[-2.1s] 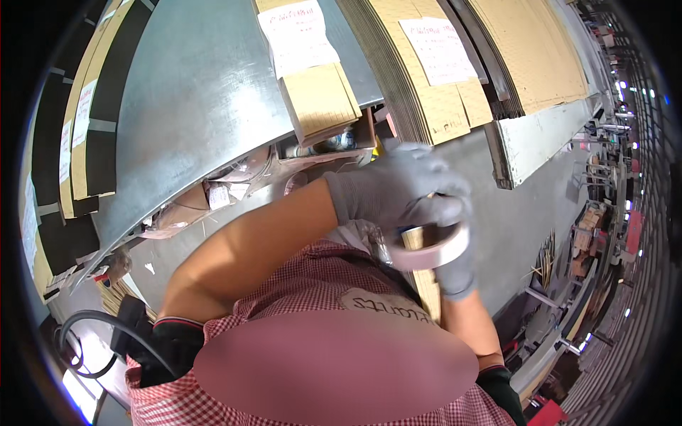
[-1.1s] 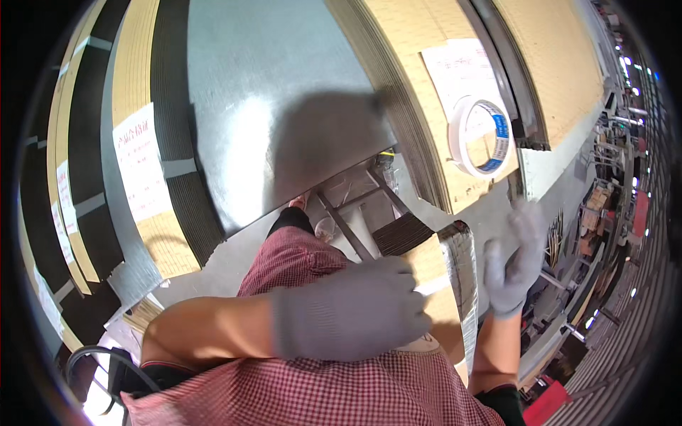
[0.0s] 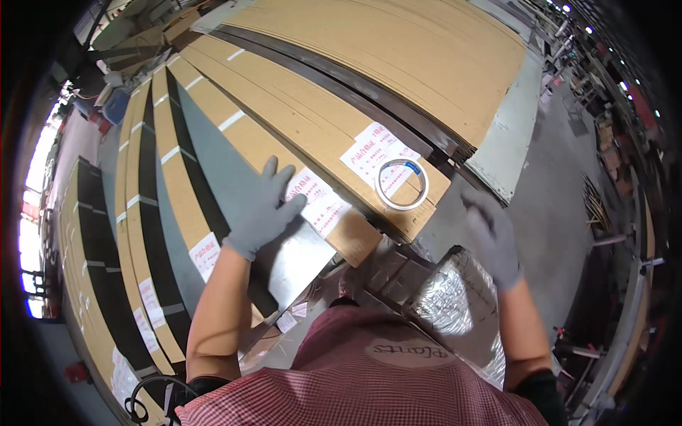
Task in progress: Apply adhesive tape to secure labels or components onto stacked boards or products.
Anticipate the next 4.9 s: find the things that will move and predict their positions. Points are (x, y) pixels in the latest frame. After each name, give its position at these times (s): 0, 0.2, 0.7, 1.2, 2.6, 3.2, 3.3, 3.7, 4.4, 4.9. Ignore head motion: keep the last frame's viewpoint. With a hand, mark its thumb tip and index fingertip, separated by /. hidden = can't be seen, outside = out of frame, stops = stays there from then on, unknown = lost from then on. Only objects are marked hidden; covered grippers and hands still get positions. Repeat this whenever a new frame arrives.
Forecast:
white tape roll: (402, 184) (402, 184) (393, 199) (358, 229) (367, 253) (338, 254) (334, 236) (326, 207) (331, 193) (326, 203)
long bundle of tan strips: (266, 158) (275, 152) (270, 144) stops
long labelled stack of tan strips: (314, 101) (314, 101) (325, 119) (301, 118) stops
long labelled stack of tan strips: (293, 117) (293, 117) (302, 132) (311, 135) (320, 141) (311, 136) (310, 134) (302, 129) (303, 122) (303, 122)
left hand: (302, 202)/(285, 169) (303, 197)/(297, 170) (366, 200)/(365, 191) (361, 203)/(354, 199) (367, 228)/(361, 220) (337, 226)/(336, 221) (337, 212)/(335, 207) (325, 184)/(325, 179) (333, 174)/(324, 169) (329, 182)/(328, 177)
right hand: (462, 218)/(463, 196) (463, 158)/(450, 157) (415, 148)/(409, 157) (454, 215)/(424, 216) (391, 259)/(377, 245) (391, 253)/(373, 241) stops

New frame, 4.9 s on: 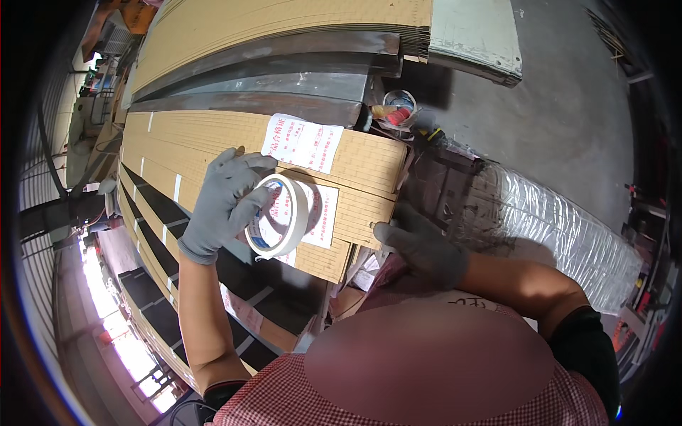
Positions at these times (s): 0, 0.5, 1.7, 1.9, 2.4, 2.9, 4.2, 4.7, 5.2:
white tape roll: (277, 216) (280, 222) (279, 218) (274, 221) (296, 219) (281, 218) (542, 225) (494, 197) (453, 118)
long labelled stack of tan strips: (229, 128) (229, 128) (229, 128) (229, 128) (229, 128) (229, 128) (309, 152) (311, 177) (311, 177)
long labelled stack of tan strips: (202, 160) (204, 161) (203, 158) (191, 164) (191, 168) (188, 165) (227, 216) stops
left hand: (264, 195)/(266, 186) (268, 204)/(266, 192) (265, 200)/(271, 182) (266, 201)/(267, 185) (280, 201)/(282, 182) (265, 198)/(270, 179) (523, 210)/(510, 198) (467, 238)/(458, 240) (418, 203)/(421, 201)
right hand: (374, 229)/(364, 214) (375, 229)/(362, 209) (351, 220)/(344, 206) (340, 222)/(332, 206) (360, 229)/(343, 218) (417, 226)/(404, 197) (593, 186)/(557, 161) (528, 231)/(525, 208) (458, 133)/(453, 119)

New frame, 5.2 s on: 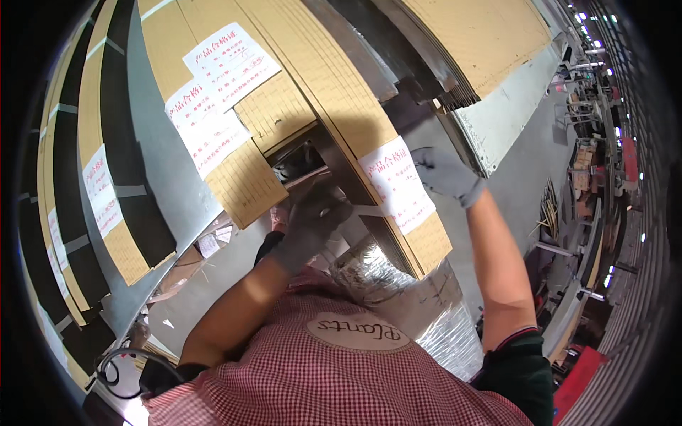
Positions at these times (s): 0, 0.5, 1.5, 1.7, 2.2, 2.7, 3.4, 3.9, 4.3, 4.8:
white tape roll: (416, 165) (411, 186) (392, 267) (386, 259) (402, 228) (413, 202) (445, 207) (448, 269) (416, 185) (336, 263)
long labelled stack of tan strips: (336, 91) (336, 91) (336, 126) (327, 107) (379, 84) (379, 84) (360, 148) (350, 148) (350, 148) (359, 147)
left hand: (343, 205)/(343, 206) (365, 237)/(369, 230) (374, 293)/(349, 274) (434, 217)/(422, 210) (414, 223)/(438, 190) (380, 282)/(374, 266) (378, 276)/(384, 269) (361, 321)/(346, 313) (358, 231)/(363, 223) (319, 295)/(295, 279)
right hand: (411, 178)/(413, 166) (396, 245)/(400, 182) (384, 237)/(393, 196) (403, 231)/(406, 228) (431, 211)/(440, 210) (435, 207)/(413, 211) (447, 239)/(442, 214) (466, 304)/(458, 294) (411, 187)/(400, 176) (382, 233)/(387, 198)

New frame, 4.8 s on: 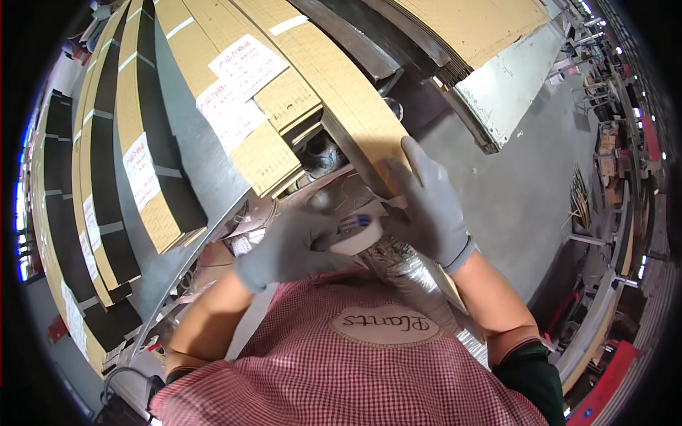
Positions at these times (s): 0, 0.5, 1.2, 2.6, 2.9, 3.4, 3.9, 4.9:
white tape roll: (352, 234) (459, 176) (430, 143) (434, 157) (426, 156) hidden hidden (459, 200)
long labelled stack of tan strips: (362, 122) (360, 113) (364, 125) (410, 184) (410, 184) (406, 188) (406, 181) (454, 262)
left hand: (337, 267)/(313, 251) (428, 195)/(430, 179) (365, 203)/(369, 192) (368, 217)/(370, 203) (381, 216)/(386, 210) (396, 197)/(399, 181) (429, 220)/(414, 209) (427, 250)/(395, 264)
right hand: (395, 202)/(393, 164) (468, 168)/(459, 166) (448, 149)/(431, 154) (431, 177)/(422, 164) (425, 169)/(417, 147) (401, 220)/(391, 172) (406, 209)/(409, 179) (464, 220)/(453, 223)

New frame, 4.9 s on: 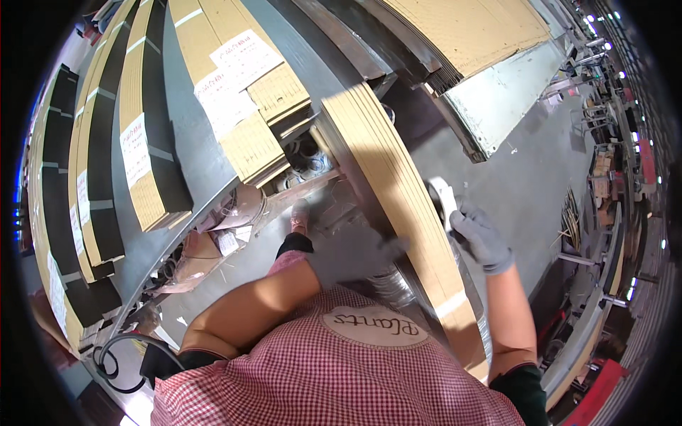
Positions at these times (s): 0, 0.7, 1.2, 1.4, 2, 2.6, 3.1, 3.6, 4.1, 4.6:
white tape roll: (443, 204) (413, 195) (382, 239) (450, 157) hidden hidden hidden (346, 250) (409, 202) hidden
long labelled stack of tan strips: (435, 266) (430, 286) (419, 309) (419, 309) (382, 267) (390, 276) (404, 293) (392, 296) (401, 294) (413, 283)
left hand: (408, 251)/(376, 265) (374, 239)/(354, 257) (360, 275)/(342, 267) (316, 238)/(307, 242) (352, 234)/(352, 231) (354, 237)/(357, 227) (360, 232)/(362, 218) (339, 286)/(299, 262) (385, 224)/(395, 198) (347, 255)/(353, 192)
right hand: (447, 224)/(436, 227) (416, 219)/(410, 212) (398, 287)/(391, 273) (442, 168)/(441, 161) (367, 235)/(365, 181) (350, 218)/(358, 164) (366, 237)/(379, 174) (356, 230)/(374, 177) (429, 189)/(423, 174) (399, 207)/(395, 204)

